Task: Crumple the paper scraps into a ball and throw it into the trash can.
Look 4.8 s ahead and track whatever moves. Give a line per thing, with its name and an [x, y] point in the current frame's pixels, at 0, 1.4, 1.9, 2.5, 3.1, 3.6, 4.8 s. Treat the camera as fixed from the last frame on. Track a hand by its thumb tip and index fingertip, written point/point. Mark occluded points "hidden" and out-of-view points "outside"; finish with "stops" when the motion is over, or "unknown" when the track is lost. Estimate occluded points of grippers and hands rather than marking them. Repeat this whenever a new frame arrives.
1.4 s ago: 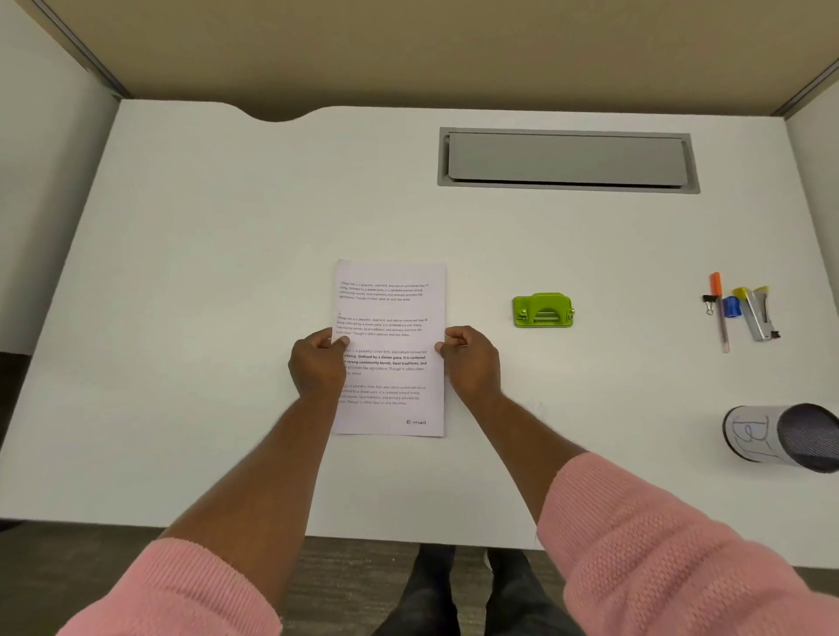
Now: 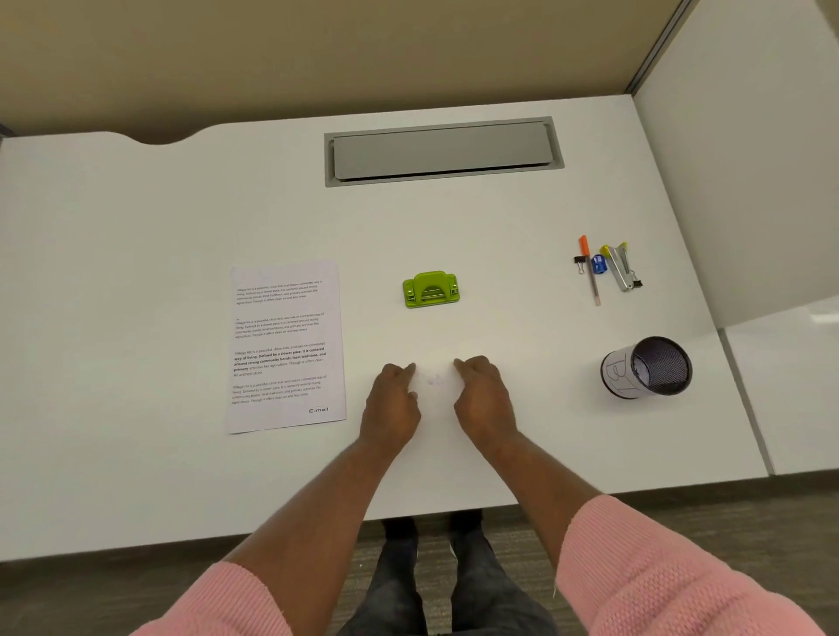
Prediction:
tiny white paper scraps: [434, 380] [428, 393] [425, 389] [437, 383] [434, 392] hidden [681, 362]
left hand: [408, 394]/[409, 366] [423, 395]/[415, 375] [423, 390]/[422, 382] [422, 387]/[426, 396] [424, 391]/[421, 401] [500, 363]/[502, 369] [673, 361]/[678, 361]
right hand: [473, 389]/[462, 360] [447, 405]/[435, 386] [449, 392]/[441, 395] [458, 389]/[446, 389] [453, 393]/[446, 396] [537, 371]/[537, 363] [701, 369]/[694, 361]

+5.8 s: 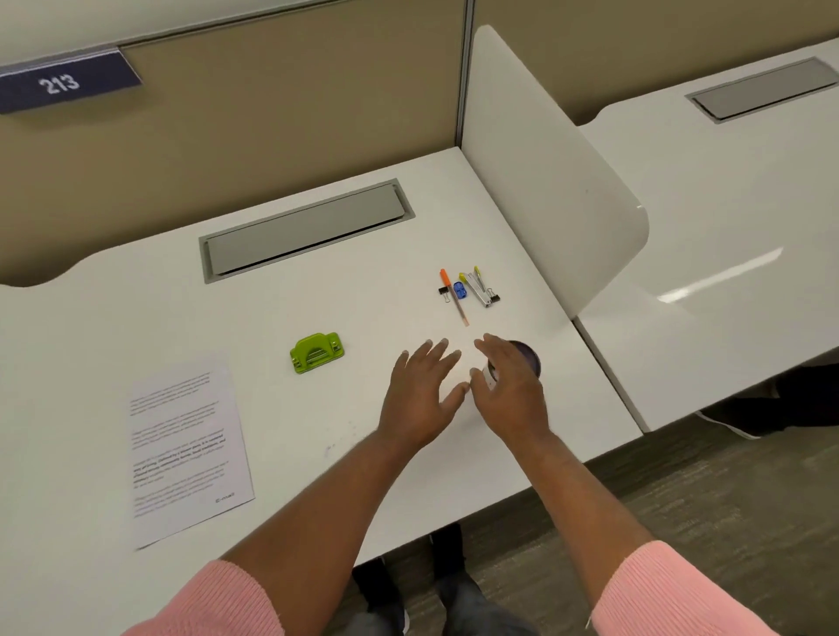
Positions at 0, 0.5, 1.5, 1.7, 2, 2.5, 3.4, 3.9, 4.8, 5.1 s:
tiny white paper scraps: [341, 439] [341, 439] [318, 442] [322, 443] hidden hidden hidden hidden [331, 439] [331, 439]
left hand: [465, 382]/[456, 352] [320, 462]/[309, 438] [317, 442]/[323, 442] [318, 442]/[325, 450] [311, 446]/[317, 461] [312, 436]/[313, 446] [488, 354]/[490, 365] [501, 359]/[504, 361] [504, 371]/[502, 364] [499, 379]/[488, 338]
right hand: [475, 371]/[479, 342] [390, 443]/[386, 414] [346, 446]/[340, 444] [349, 448]/[336, 446] [350, 441]/[344, 444] [365, 431]/[360, 426] [528, 360]/[532, 357] [539, 364]/[540, 360] [526, 368]/[522, 356] [504, 375]/[518, 341]

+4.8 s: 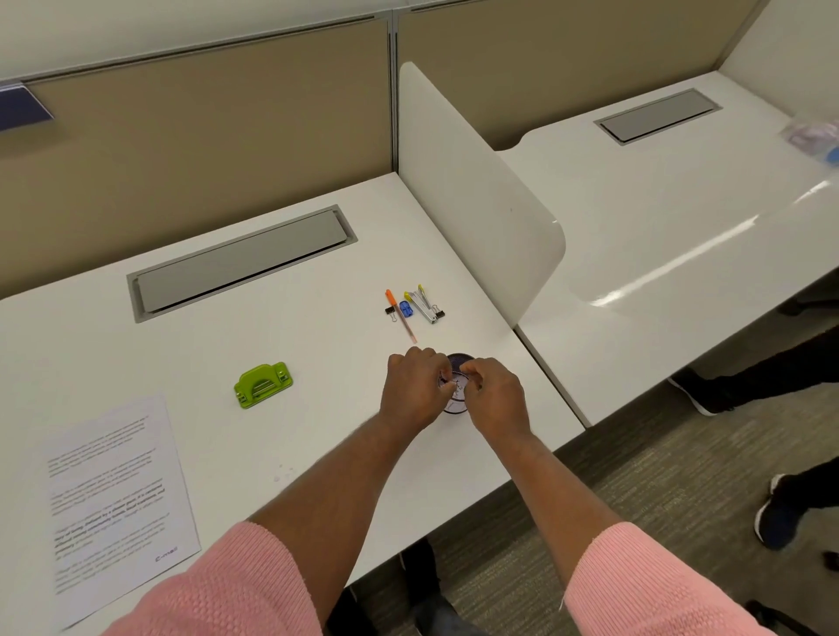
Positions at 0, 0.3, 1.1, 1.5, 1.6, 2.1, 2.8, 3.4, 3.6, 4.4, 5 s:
tiny white paper scraps: [283, 473] [283, 473] [283, 473] [283, 473] [283, 473] [280, 475] [276, 478] [280, 479] [290, 474] [389, 408] [463, 361]
left hand: [451, 383]/[448, 377] [445, 391]/[432, 353] [306, 480]/[258, 435] [267, 513]/[240, 478] [273, 514]/[245, 477] [280, 510]/[265, 468] [260, 505]/[247, 466] [264, 504]/[248, 466] [268, 500]/[247, 464] [391, 425]/[369, 379] [472, 400]/[448, 348]
right hand: [470, 379]/[466, 367] [451, 388]/[461, 353] [318, 474]/[334, 415] [308, 492]/[312, 462] [300, 494]/[304, 459] [289, 501]/[286, 459] [299, 495]/[281, 483] [291, 485]/[285, 480] [299, 475]/[292, 474] [392, 413]/[389, 402] [469, 365]/[465, 357]

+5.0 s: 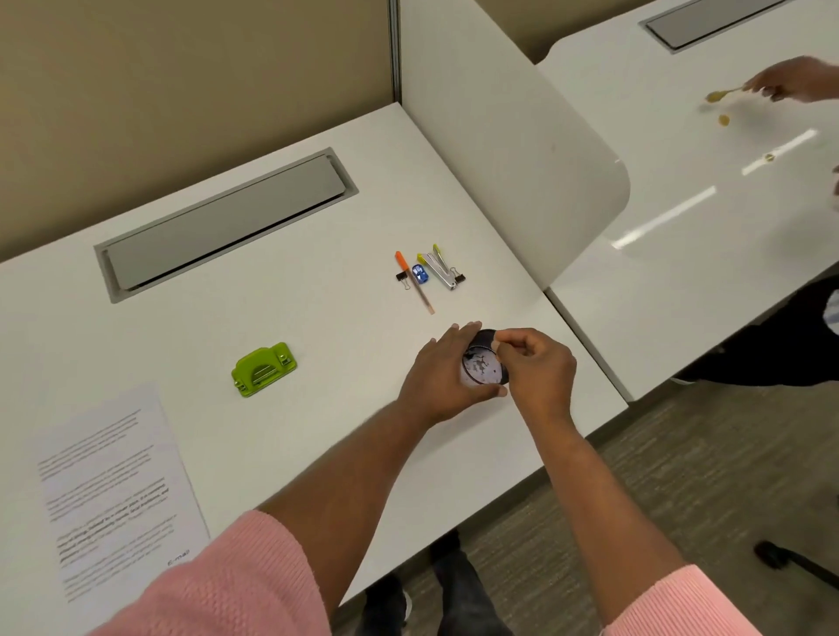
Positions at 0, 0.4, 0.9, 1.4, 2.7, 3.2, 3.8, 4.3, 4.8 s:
tiny white paper scraps: [496, 341] [490, 341] hidden hidden [293, 477] [282, 479] [287, 488] [304, 468] [357, 434]
left hand: [507, 386]/[475, 323] [505, 383]/[476, 325] [491, 391]/[454, 325] [337, 456]/[303, 423] [276, 493]/[278, 476] [259, 491]/[267, 476] [254, 494]/[265, 477] [253, 495]/[265, 476] [326, 458]/[311, 423]
right hand: [502, 346]/[497, 337] [499, 348]/[492, 338] [487, 355]/[481, 345] [374, 436]/[361, 431] [324, 481]/[343, 431] [320, 498]/[292, 482] [315, 491]/[308, 494] [322, 470]/[307, 470] [365, 438]/[355, 433]

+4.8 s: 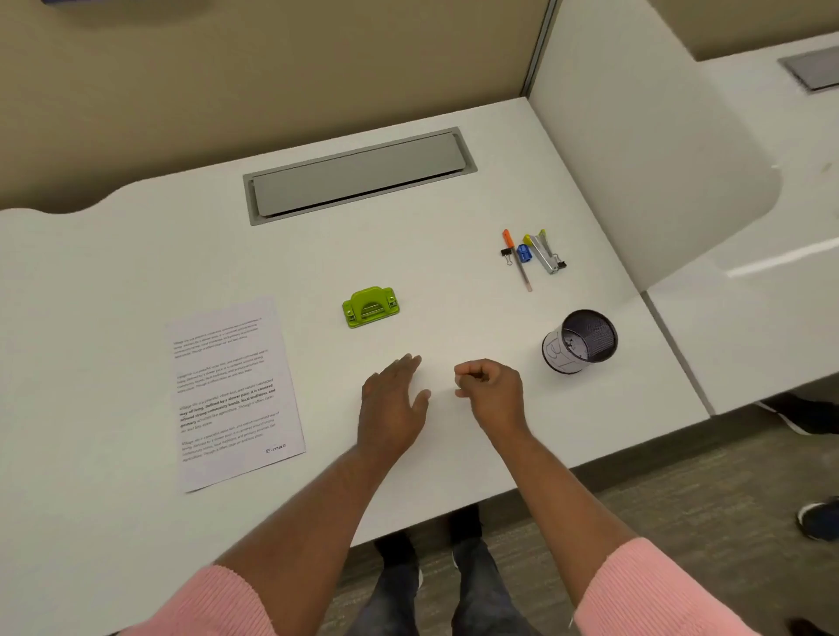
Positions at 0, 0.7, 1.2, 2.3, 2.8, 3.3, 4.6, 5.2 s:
tiny white paper scraps: [458, 375] [608, 322] hidden hidden [397, 408] [399, 409] hidden [596, 321]
left hand: [423, 391]/[414, 359] [603, 364]/[573, 298] [605, 358]/[579, 304] [398, 401]/[394, 384] [384, 412]/[382, 404] [390, 400]/[396, 402] [401, 373]/[404, 379] [580, 315]/[583, 327]
right hand: [463, 380]/[456, 373] [609, 330]/[610, 319] [603, 331]/[606, 319] [462, 389]/[457, 384] [412, 407]/[412, 403] [417, 411]/[418, 416] [481, 372]/[484, 374] [609, 326]/[605, 321]

